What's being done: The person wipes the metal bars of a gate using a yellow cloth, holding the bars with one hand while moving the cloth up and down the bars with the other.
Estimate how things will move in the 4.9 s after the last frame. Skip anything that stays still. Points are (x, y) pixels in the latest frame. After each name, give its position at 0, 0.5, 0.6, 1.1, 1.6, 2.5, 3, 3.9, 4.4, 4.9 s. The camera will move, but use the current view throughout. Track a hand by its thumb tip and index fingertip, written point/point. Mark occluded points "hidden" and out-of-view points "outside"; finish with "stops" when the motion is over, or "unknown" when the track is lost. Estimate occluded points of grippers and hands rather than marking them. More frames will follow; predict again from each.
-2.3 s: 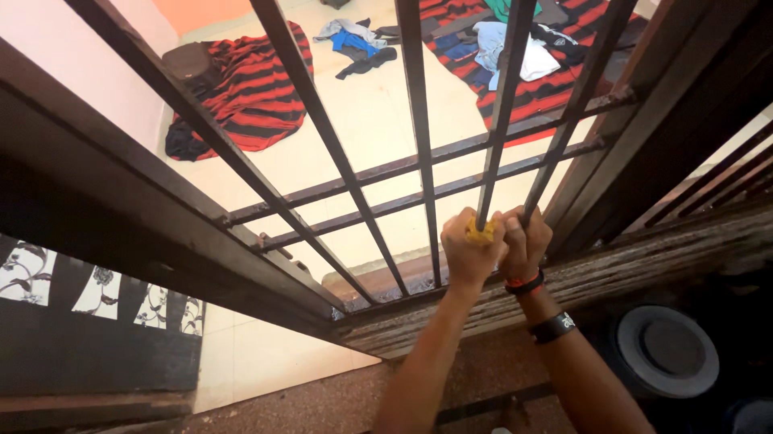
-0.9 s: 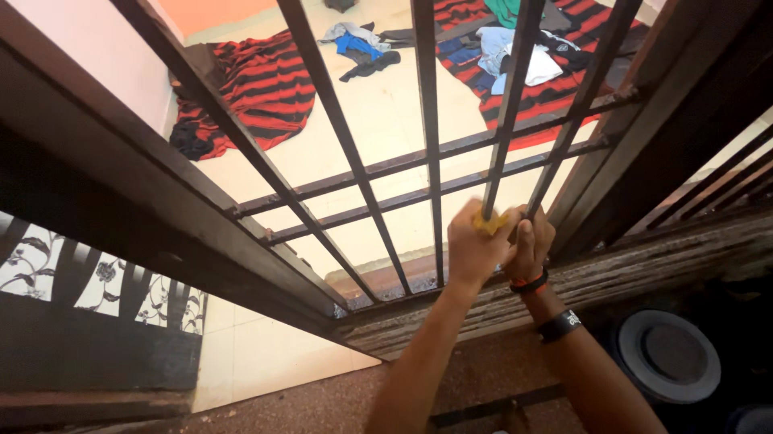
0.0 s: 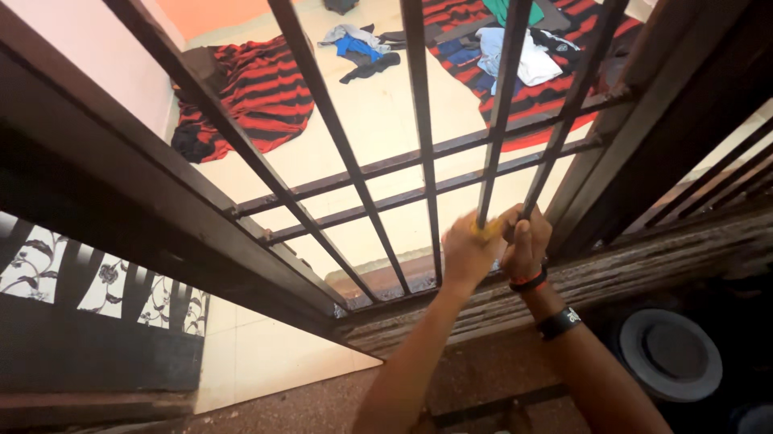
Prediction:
yellow cloth: (488, 230) (493, 199) (491, 221) (486, 198) (484, 235) (489, 213) (494, 218) (437, 233) (440, 265) (432, 244)
left hand: (501, 221)/(488, 230) (512, 188)/(497, 205) (511, 210)/(501, 219) (516, 183)/(497, 202) (509, 217)/(488, 233) (512, 199)/(501, 212) (515, 204)/(500, 214) (457, 211)/(440, 203) (459, 238)/(446, 256) (434, 228)/(441, 219)

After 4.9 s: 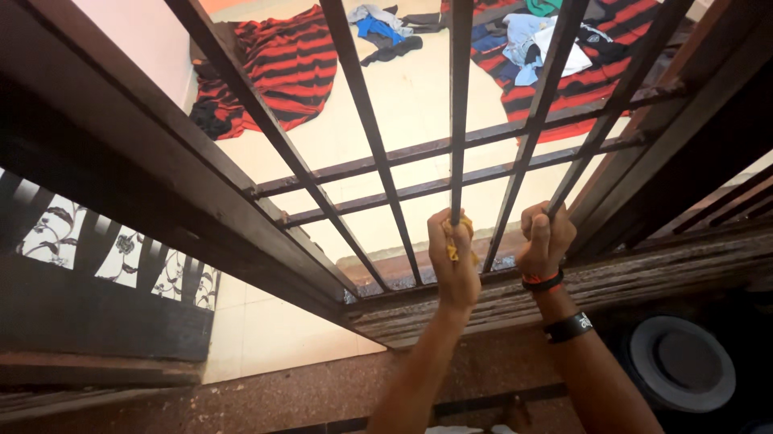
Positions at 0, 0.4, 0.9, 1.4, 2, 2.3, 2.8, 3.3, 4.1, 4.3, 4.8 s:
yellow cloth: (455, 236) (463, 247) (461, 233) (460, 218) (466, 218) (466, 266) (466, 251) (467, 226) (461, 249) (457, 251) (458, 259)
left hand: (459, 220)/(466, 212) (483, 214)/(469, 234) (479, 204)/(466, 231) (483, 198)/(464, 224) (498, 208)/(473, 213) (480, 251)/(464, 261) (485, 225)/(469, 245) (492, 205)/(469, 227) (483, 231)/(464, 246) (476, 231)/(462, 249) (476, 240)/(459, 260)

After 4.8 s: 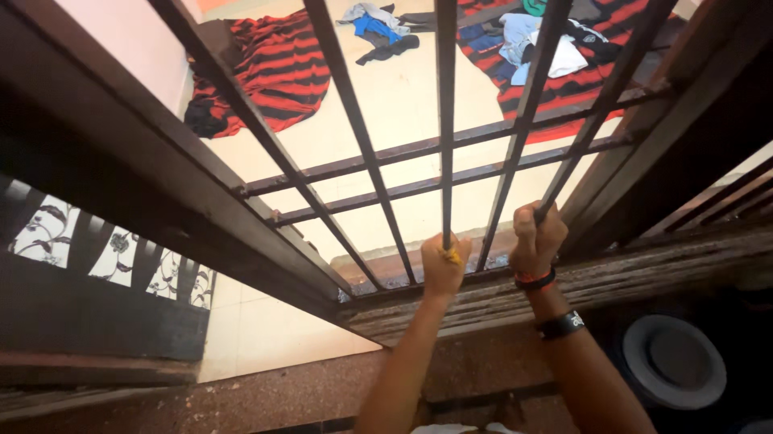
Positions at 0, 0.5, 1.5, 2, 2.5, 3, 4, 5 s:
yellow cloth: (452, 257) (457, 222) (456, 228) (451, 257) (451, 254) (450, 256) (448, 226) (453, 251)
left hand: (470, 238)/(453, 257) (474, 198)/(456, 223) (478, 208)/(458, 223) (472, 239)/(450, 254) (470, 233)/(452, 251) (466, 233)/(452, 250) (471, 206)/(452, 232) (470, 232)/(454, 253)

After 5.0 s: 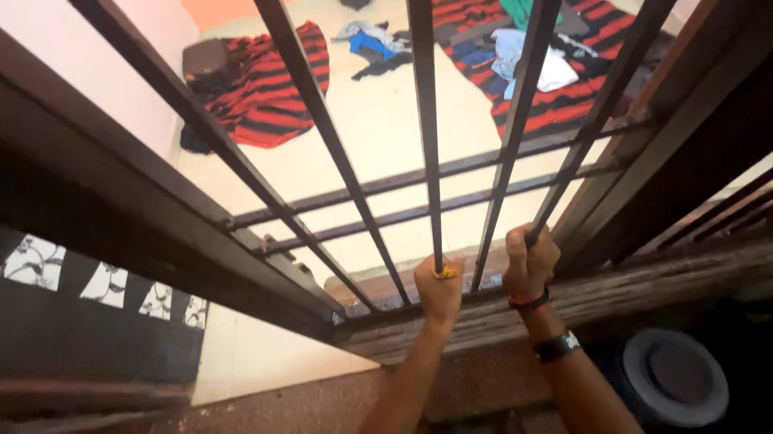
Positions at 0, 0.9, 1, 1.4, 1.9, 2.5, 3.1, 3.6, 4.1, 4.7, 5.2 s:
yellow cloth: (446, 272) (431, 264) (433, 294) (399, 304) (362, 297) (390, 313) (402, 267) (394, 275) (381, 268) (391, 250) (396, 290)
left hand: (463, 252)/(447, 274) (436, 261)/(438, 240) (427, 273)/(427, 259) (366, 293)/(362, 280) (339, 296)/(321, 277) (363, 333)/(376, 284) (355, 334)/(343, 327) (319, 269)/(308, 252) stops
right hand: (518, 233)/(516, 237) (517, 236)/(514, 238) (517, 236)/(514, 240) (516, 240)/(514, 240) (509, 249)/(503, 257) (444, 348)/(454, 288) (404, 309)/(422, 248) (373, 269)/(392, 262) (402, 273)/(403, 250) (403, 241)/(398, 237) (410, 294)/(398, 275)

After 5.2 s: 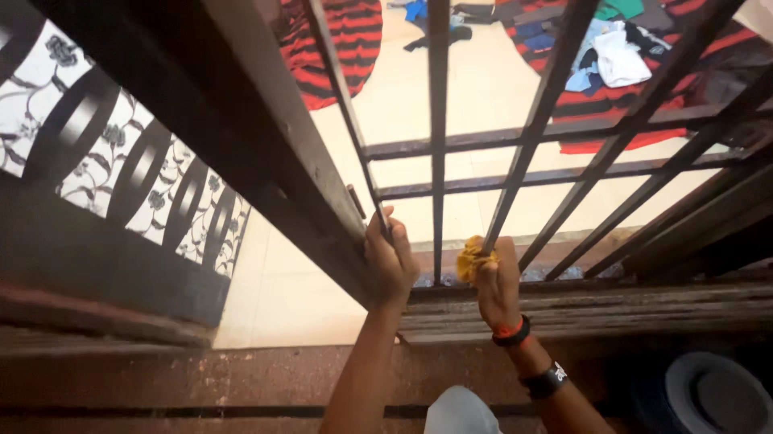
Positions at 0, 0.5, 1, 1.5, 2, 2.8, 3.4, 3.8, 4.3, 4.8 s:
yellow cloth: (473, 259) (470, 270) (482, 231) (482, 238) (471, 272) (480, 232) (478, 243) (470, 269) (474, 247) (480, 228)
right hand: (492, 264)/(474, 245) (486, 256)/(472, 256) (505, 212)/(485, 224) (515, 222)/(485, 223) (488, 273)/(470, 261) (498, 226)/(480, 219) (497, 239)/(476, 225) (482, 262)/(469, 258) (490, 233)/(475, 233) (508, 214)/(483, 215)

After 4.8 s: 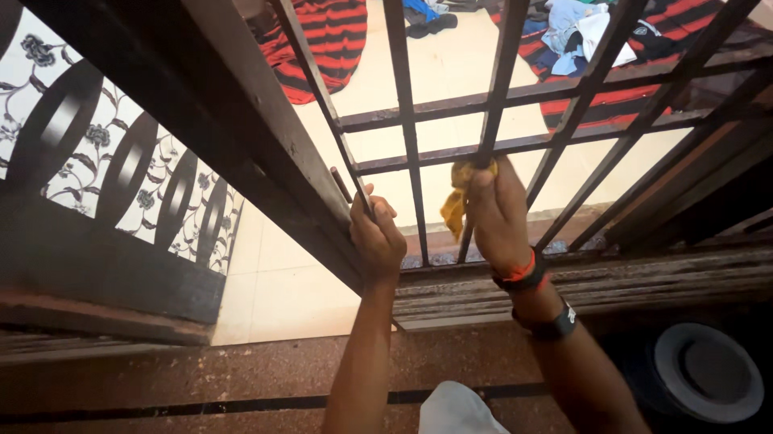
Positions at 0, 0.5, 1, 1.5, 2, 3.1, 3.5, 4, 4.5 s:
yellow cloth: (460, 193) (459, 212) (456, 242) (458, 224) (460, 199) (458, 239) (453, 201) (542, 203) (491, 205)
left hand: (378, 204)/(369, 185) (378, 203)/(370, 184) (378, 201)/(369, 183) (377, 203)/(369, 185) (377, 201)/(369, 183) (381, 199)/(375, 186) (382, 200)/(374, 190) (375, 202)/(370, 194) (426, 223)/(384, 217)
right hand: (486, 176)/(463, 180) (480, 201)/(460, 197) (468, 235)/(456, 236) (469, 206)/(455, 212) (481, 192)/(461, 191) (472, 227)/(455, 225) (471, 199)/(460, 198) (546, 210)/(557, 192) (501, 209)/(487, 205)

